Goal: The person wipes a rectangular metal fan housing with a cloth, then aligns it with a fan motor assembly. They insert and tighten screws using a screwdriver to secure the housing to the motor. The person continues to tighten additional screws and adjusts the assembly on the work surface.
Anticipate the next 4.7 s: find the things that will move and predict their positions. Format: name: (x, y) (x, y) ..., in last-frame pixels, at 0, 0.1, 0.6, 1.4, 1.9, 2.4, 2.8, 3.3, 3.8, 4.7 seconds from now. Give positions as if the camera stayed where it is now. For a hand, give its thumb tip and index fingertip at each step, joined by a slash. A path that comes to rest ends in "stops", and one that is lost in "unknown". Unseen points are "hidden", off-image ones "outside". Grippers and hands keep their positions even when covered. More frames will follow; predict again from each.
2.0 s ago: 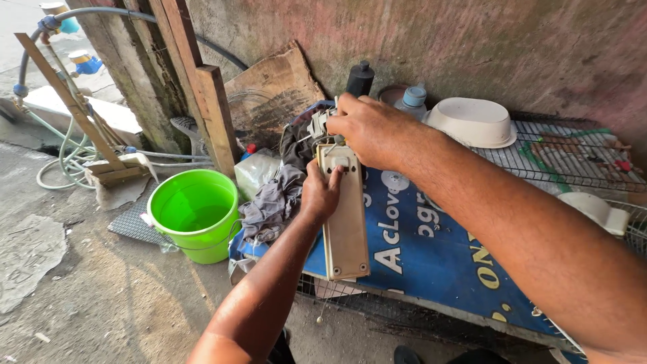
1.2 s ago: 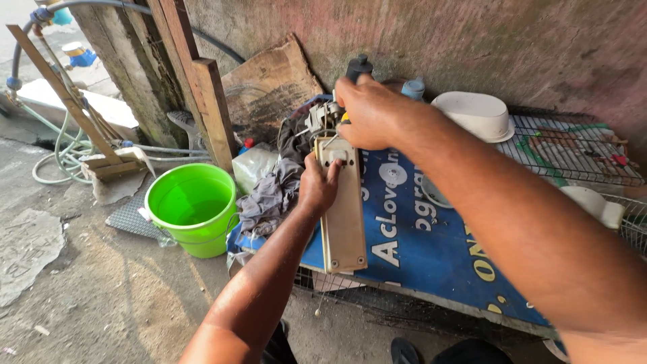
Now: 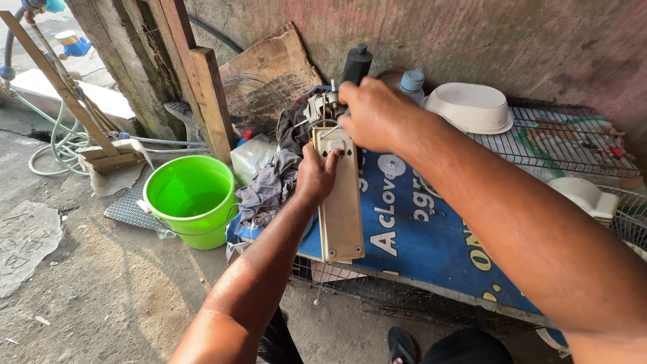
right hand: (346, 120)/(345, 104) (347, 127)/(332, 113) (340, 108)/(362, 106) (344, 128)/(340, 115) (344, 106)/(362, 102) (346, 124)/(340, 118) (338, 112)/(352, 106) (351, 115)/(334, 110) (341, 118)/(350, 104) (350, 124)/(346, 113)

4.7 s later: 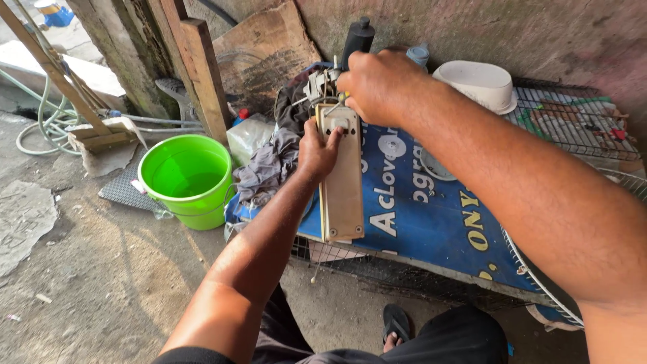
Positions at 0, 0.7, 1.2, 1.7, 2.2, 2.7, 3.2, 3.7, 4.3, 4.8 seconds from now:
yellow and black screwdriver: (345, 98) (343, 97) (343, 98) (345, 102) (345, 96) (341, 97) (347, 101) (352, 94) (389, 175) (380, 204)
left hand: (342, 129)/(321, 121) (341, 130)/(320, 119) (341, 130)/(320, 123) (345, 128)/(323, 119) (343, 130)/(322, 123) (342, 128)/(321, 119) (341, 126)/(320, 118) (341, 129)/(317, 118) (325, 145)/(304, 133) (343, 166)/(351, 160)
right hand: (358, 102)/(353, 90) (357, 98)/(346, 89) (350, 88)/(366, 81) (364, 100)/(357, 98) (356, 85)/(362, 84) (359, 92)/(351, 92) (353, 94)/(367, 90) (365, 99)/(356, 83) (401, 187)/(397, 176) (395, 220)/(387, 207)

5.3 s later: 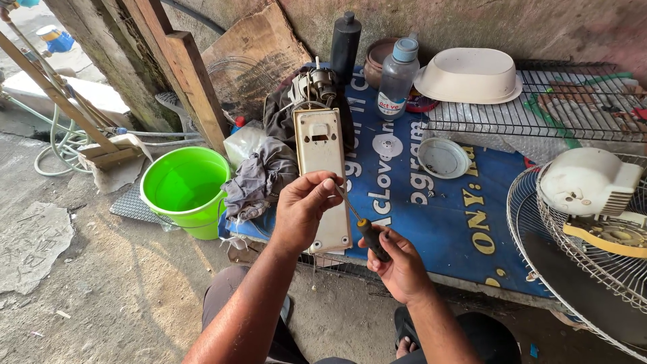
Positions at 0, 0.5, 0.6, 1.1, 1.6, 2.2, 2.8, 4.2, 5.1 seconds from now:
yellow and black screwdriver: (364, 225) (356, 225) (354, 225) (359, 209) (355, 181) (357, 181) (362, 191) (432, 222) (432, 222)
left hand: (326, 183)/(333, 178) (319, 171)/(326, 178) (317, 170)/(325, 178) (299, 146)/(301, 150) (336, 163)/(310, 157) (333, 164)/(311, 165) (339, 151)/(309, 149) stops
right hand: (385, 236)/(367, 229) (377, 239)/(362, 231) (377, 239)/(361, 231) (377, 228)/(368, 215) (347, 199)/(350, 188) (346, 194)/(349, 194) (356, 198)/(355, 201) (425, 153)/(423, 152) (338, 118)/(337, 119)

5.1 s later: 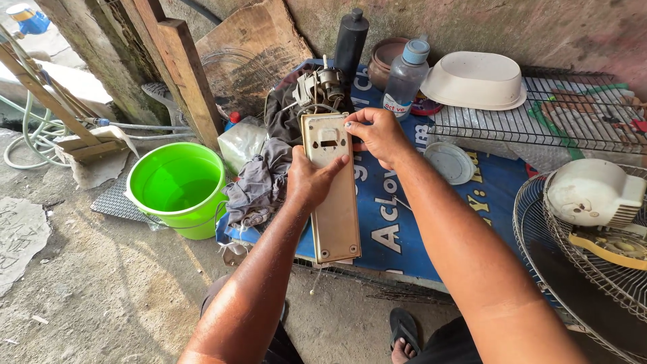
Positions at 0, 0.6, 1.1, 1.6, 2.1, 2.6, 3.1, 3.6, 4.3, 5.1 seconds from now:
yellow and black screwdriver: (442, 234) (442, 234) (442, 234) (442, 234) (442, 234) (433, 227) (430, 210) (420, 208) (408, 165) (393, 136)
small metal screw: (347, 123) (344, 123) hidden hidden hidden hidden (362, 159) (360, 167) (358, 131) (347, 125)
left hand: (347, 159)/(313, 154) (345, 160)/(313, 158) (344, 159)/(310, 155) (343, 160)/(293, 130) (386, 196)/(392, 194) (360, 180)/(366, 182) (347, 161)/(352, 163) (349, 159)/(354, 164) (352, 136)/(358, 129) (347, 134)/(351, 123)
right hand: (347, 123)/(345, 125) (345, 126)/(344, 125) (372, 172)/(370, 172) (375, 228)/(374, 223) (392, 200)/(394, 195) (429, 233)/(432, 216) (434, 228)/(439, 203) (424, 226)/(427, 201) (415, 185)/(410, 162) (408, 154)/(394, 137)

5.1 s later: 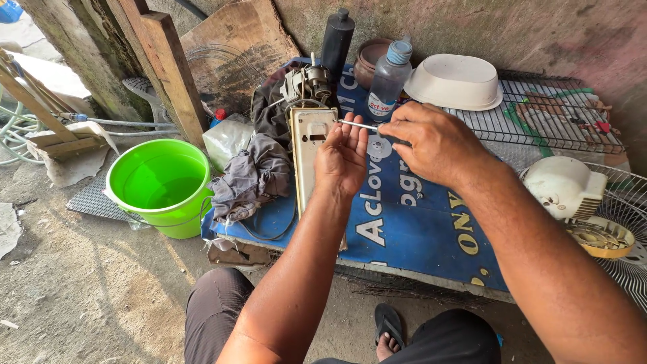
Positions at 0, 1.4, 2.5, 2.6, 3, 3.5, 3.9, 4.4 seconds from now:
yellow and black screwdriver: (382, 129) (371, 108) (368, 109) (371, 109) (377, 111) (376, 111) (375, 106) (375, 102)
left hand: (336, 129)/(340, 119) (346, 120)/(346, 114) (344, 119)/(344, 113) (341, 123)/(341, 111) (322, 154)/(291, 152) (325, 156)/(303, 165) stops
right hand: (395, 148)/(382, 131) (381, 118)/(375, 91) (385, 112)/(370, 92) (378, 108)/(374, 79) (379, 114)/(377, 65) (384, 117)/(375, 80) (375, 109)/(379, 73) (381, 108)/(379, 78)

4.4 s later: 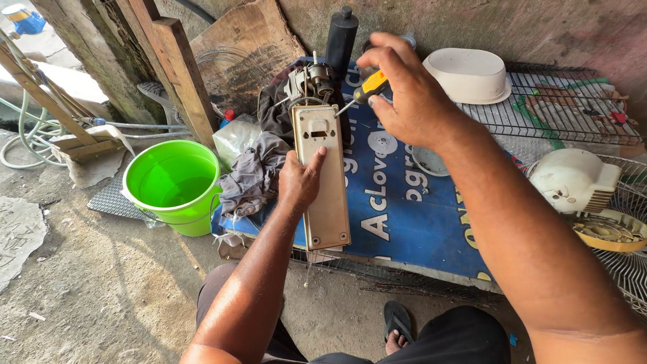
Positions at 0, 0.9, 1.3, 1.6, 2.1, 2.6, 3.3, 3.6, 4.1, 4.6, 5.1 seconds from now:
right hand: (376, 99)/(372, 69) (359, 86)/(379, 65) (351, 95)/(364, 70) (362, 103)/(361, 71) (368, 104)/(368, 67) (360, 98)/(371, 63) (358, 104)/(356, 66) (348, 92)/(368, 65) (353, 92)/(375, 64) (355, 98)/(362, 66) (360, 101)/(363, 73)

